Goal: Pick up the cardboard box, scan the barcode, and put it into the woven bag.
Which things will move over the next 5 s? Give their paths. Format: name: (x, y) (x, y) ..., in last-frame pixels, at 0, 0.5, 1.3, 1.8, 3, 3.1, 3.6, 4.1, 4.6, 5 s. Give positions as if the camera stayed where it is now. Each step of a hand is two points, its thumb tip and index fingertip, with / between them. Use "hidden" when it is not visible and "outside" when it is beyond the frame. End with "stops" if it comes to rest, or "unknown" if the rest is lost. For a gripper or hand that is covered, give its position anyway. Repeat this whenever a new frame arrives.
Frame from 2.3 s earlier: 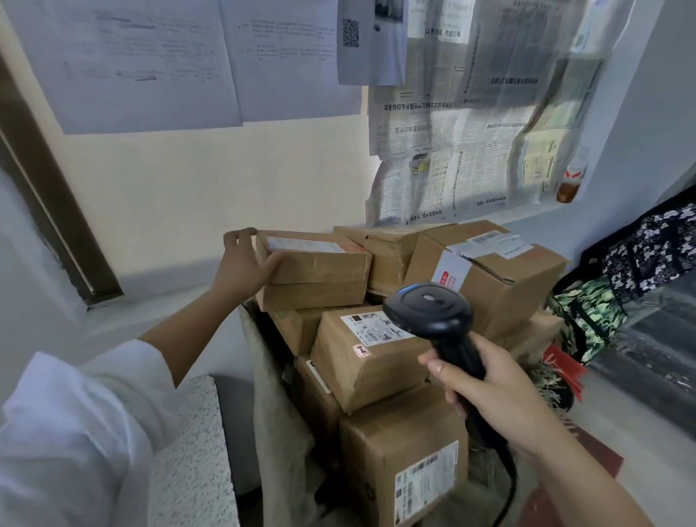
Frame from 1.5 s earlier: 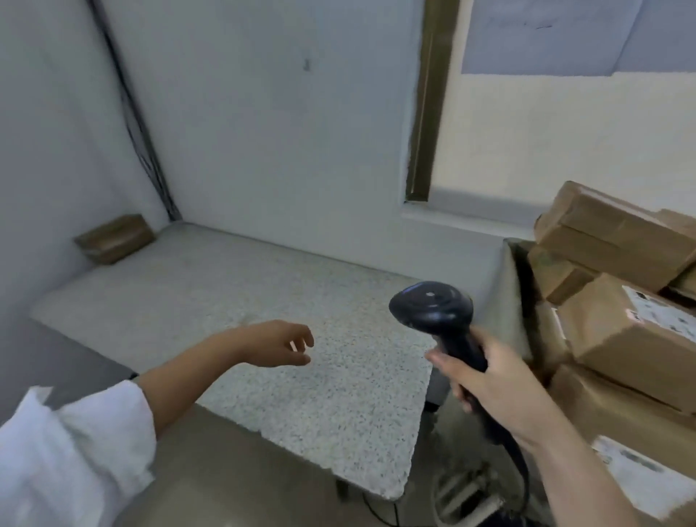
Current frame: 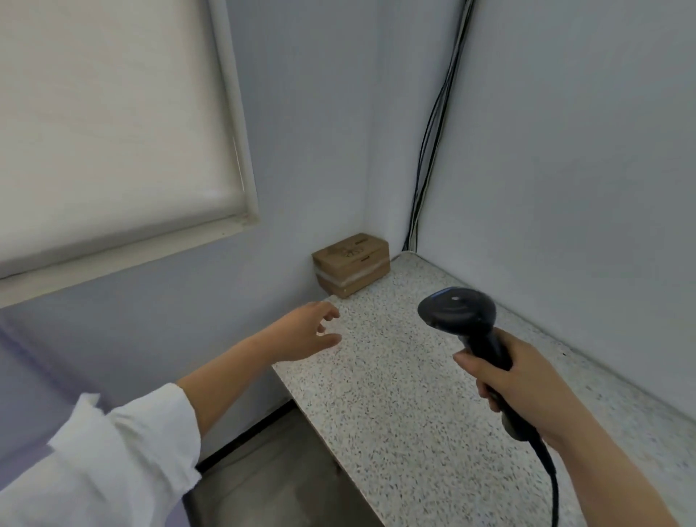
black handheld barcode scanner: (474, 331) (395, 258) (390, 243) (400, 246) (479, 390) (488, 399) (498, 409) (491, 408) (491, 397) (542, 490)
cardboard box with flower drawing: (351, 264) (351, 261) (364, 273) (394, 294) (446, 362) (445, 360) (442, 358) (443, 358) (444, 369) (524, 391)
left hand: (341, 332)/(340, 312) (330, 247)/(333, 244) (357, 281)/(345, 240) (375, 272)/(378, 268) (404, 378)/(418, 317) (404, 379)/(417, 317) (406, 380)/(418, 319) (406, 380)/(418, 318) (414, 376)/(415, 323) (465, 386)/(487, 328)
right hand: (452, 352)/(461, 356) (378, 271)/(384, 275) (375, 251)/(380, 253) (384, 255)/(388, 257) (451, 397)/(460, 411) (459, 405)/(466, 419) (467, 416)/(476, 428) (460, 413)/(467, 424) (457, 399)/(464, 407) (494, 466)/(499, 484)

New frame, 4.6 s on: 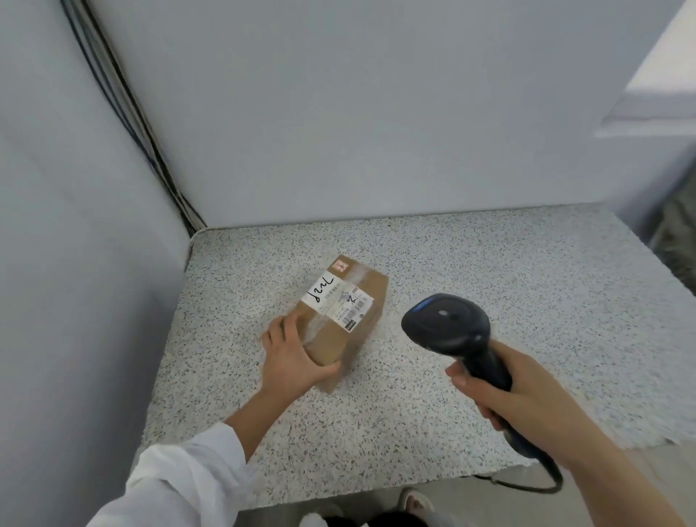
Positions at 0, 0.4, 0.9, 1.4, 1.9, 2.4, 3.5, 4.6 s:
black handheld barcode scanner: (465, 343) (586, 396) outside outside outside outside outside outside
cardboard box with flower drawing: (337, 315) (427, 286) outside outside outside outside outside outside
left hand: (343, 359)/(296, 310) (406, 336)/(372, 267) (630, 375)/(601, 289) outside outside outside outside outside
right hand: (445, 373)/(455, 374) (541, 412)/(554, 420) outside outside outside outside outside outside

